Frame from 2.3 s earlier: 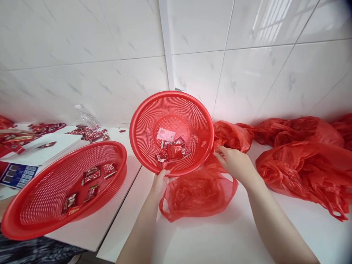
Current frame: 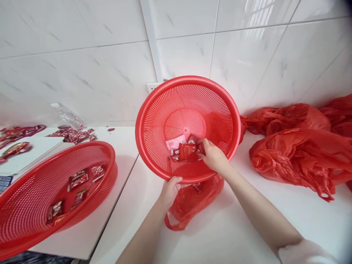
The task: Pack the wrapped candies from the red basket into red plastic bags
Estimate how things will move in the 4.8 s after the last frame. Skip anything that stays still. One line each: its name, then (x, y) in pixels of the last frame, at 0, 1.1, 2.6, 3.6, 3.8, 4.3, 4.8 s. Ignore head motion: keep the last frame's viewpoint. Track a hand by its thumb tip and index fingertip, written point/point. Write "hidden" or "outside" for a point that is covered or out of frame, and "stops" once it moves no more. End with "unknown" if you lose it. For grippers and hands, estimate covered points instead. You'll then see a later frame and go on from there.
round red plastic basket: (188, 129) (194, 132) (186, 130) (159, 130) (171, 129) (178, 131) (177, 129)
pink candy packet: (175, 142) (178, 147) (177, 151) (160, 150) (166, 150) (172, 153) (171, 152)
red and gold candy packet: (188, 152) (188, 154) (193, 148) (173, 144) (180, 145) (185, 148) (184, 147)
dark red candy with white emblem: (200, 149) (195, 191) stops
small red wrapped candy: hidden (176, 160) (181, 160) (194, 176) hidden hidden hidden
dark red wrapped candy: hidden hidden hidden (173, 155) (179, 156) (189, 170) (200, 181)
left hand: (182, 177)/(185, 165) (184, 179)/(187, 171) (183, 177)/(183, 164) (166, 169)/(170, 163) (175, 173)/(178, 164) (178, 174)/(182, 164) (181, 175)/(182, 163)
right hand: (201, 153)/(198, 143) (187, 164)/(190, 147) (189, 165)/(184, 160) (198, 167)/(194, 172) (192, 164)/(188, 169) (188, 177)/(185, 170) (192, 165)/(186, 168)

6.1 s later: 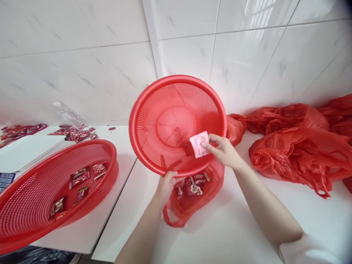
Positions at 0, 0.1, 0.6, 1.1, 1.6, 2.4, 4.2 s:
round red plastic basket: (178, 126) (165, 125) (202, 128) (166, 127) (147, 123) (213, 75) (58, 186)
round red plastic basket: (57, 194) (57, 194) (57, 194) (57, 194) (57, 194) (40, 200) (154, 136)
pink candy packet: (200, 144) (198, 164) (194, 168) (191, 171) (191, 171) (191, 171) hidden
red and gold candy packet: (187, 147) (181, 142) (197, 148) (195, 149) (192, 184) (194, 191) (194, 191)
dark red candy with green label: (81, 194) (81, 194) (81, 194) (81, 194) (81, 194) (70, 201) hidden
red candy packet with white edges: (99, 170) (99, 170) (99, 170) (99, 170) (99, 170) (89, 175) (166, 143)
left hand: (178, 173)/(181, 165) (172, 169)/(176, 163) (182, 179)/(184, 168) (170, 169)/(173, 161) (159, 165)/(159, 162) (102, 174)/(108, 171) (167, 175)/(162, 180)
right hand: (203, 146)/(202, 149) (200, 160)/(203, 165) (192, 156)/(199, 140) (196, 151)/(191, 150) (194, 181)/(188, 177) (229, 126)/(226, 123) (159, 164)/(156, 164)

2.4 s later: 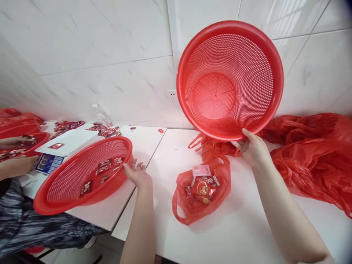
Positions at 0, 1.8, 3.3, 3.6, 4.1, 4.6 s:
round red plastic basket: (228, 82) (97, 166) stops
round red plastic basket: (87, 175) (170, 134) stops
red plastic bag: (202, 190) (202, 190) (206, 171) (200, 168) (213, 174) (211, 164)
red candy packet with white edges: (118, 162) (180, 142) hidden hidden hidden hidden
left hand: (126, 163)/(130, 161) (178, 171)/(174, 175) (203, 141)/(210, 146) (203, 146)/(208, 146) (201, 159)/(206, 163) (207, 154)/(212, 159)
right hand: (242, 130)/(239, 127) (174, 159)/(170, 159) (219, 143)/(216, 141) (225, 160)/(221, 161) (210, 158)/(201, 146) (221, 137)/(224, 147)

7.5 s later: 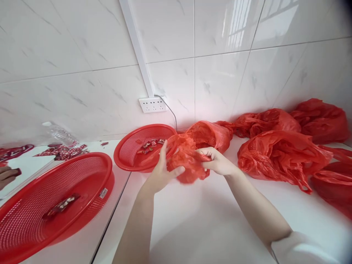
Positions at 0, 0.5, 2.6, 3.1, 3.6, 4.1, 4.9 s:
round red plastic basket: (144, 147) (144, 147) (144, 147) (144, 147) (148, 151) (144, 139) (169, 133)
red plastic bag: (186, 158) (189, 161) (183, 188) (184, 192) (184, 194) stops
small orange wrapped candy: hidden hidden hidden hidden hidden (132, 136) (162, 165)
dark red candy with green label: hidden hidden hidden hidden hidden (145, 140) (177, 161)
red candy packet with white edges: hidden hidden (164, 152) (164, 152) (164, 152) (166, 145) hidden
left hand: (181, 163)/(171, 142) (145, 154)/(146, 161) unknown
right hand: (204, 167)/(209, 161) (226, 153)/(221, 152) (204, 175)/(199, 174) (196, 204)/(181, 178) unknown

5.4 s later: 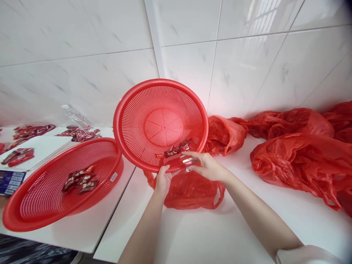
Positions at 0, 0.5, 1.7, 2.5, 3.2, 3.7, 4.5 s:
round red plastic basket: (161, 126) (168, 126) (162, 125) (177, 124) (174, 125) (162, 122) (183, 124)
small orange wrapped candy: (159, 155) (164, 157) (204, 143) hidden hidden hidden hidden
dark red candy with green label: (187, 161) (189, 184) hidden hidden hidden hidden hidden
red candy with white pattern: hidden hidden hidden hidden (197, 151) (198, 178) hidden
dark red candy with white lettering: hidden hidden (185, 151) (187, 155) (184, 155) (176, 153) (196, 200)
red candy packet with white edges: hidden hidden hidden hidden hidden (187, 149) (194, 154)
small red candy with white emblem: hidden hidden hidden hidden (195, 138) (186, 134) (202, 140)
left hand: (170, 164)/(174, 158) (178, 167)/(179, 160) (176, 163)/(177, 157) (186, 171)/(187, 161) (182, 169)/(183, 160) (177, 166)/(180, 161) (187, 172)/(190, 164)
right hand: (190, 167)/(181, 152) (186, 163)/(184, 163) (204, 142)/(202, 133) (189, 161)/(186, 152) (197, 150)/(195, 140) (191, 170)/(189, 174) (196, 147)/(193, 149)

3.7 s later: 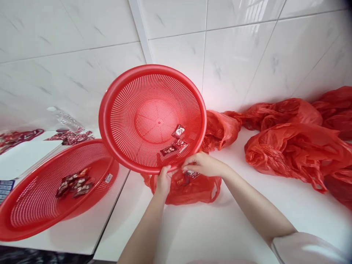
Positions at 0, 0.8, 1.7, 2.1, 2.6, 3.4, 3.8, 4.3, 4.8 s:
round red plastic basket: (153, 120) (176, 121) (161, 118) (160, 120) (164, 120) (162, 121) (171, 121) (165, 126) (159, 125)
dark red candy with white lettering: (168, 151) (190, 196) stops
red candy packet with white edges: (181, 146) (188, 150) (185, 147) (185, 159) (191, 152) (184, 165) (185, 183) stops
small red candy with white emblem: (179, 131) (195, 136) (186, 133) (185, 135) (187, 136) (184, 136) (190, 138) (183, 161) (190, 186)
left hand: (171, 164)/(175, 158) (182, 169)/(185, 160) (173, 165)/(175, 159) (172, 164)/(175, 158) (173, 165)/(177, 158) (171, 165)/(174, 159) (176, 166)/(177, 161) (169, 164)/(172, 159) (166, 163)/(168, 159)
right hand: (185, 167)/(183, 171) (189, 143)/(187, 145) (182, 165)/(181, 144) (183, 165)/(180, 158) (189, 148)/(188, 154) (184, 165)/(184, 164) (186, 152)/(186, 140) (184, 169)/(175, 159) (182, 165)/(189, 174)

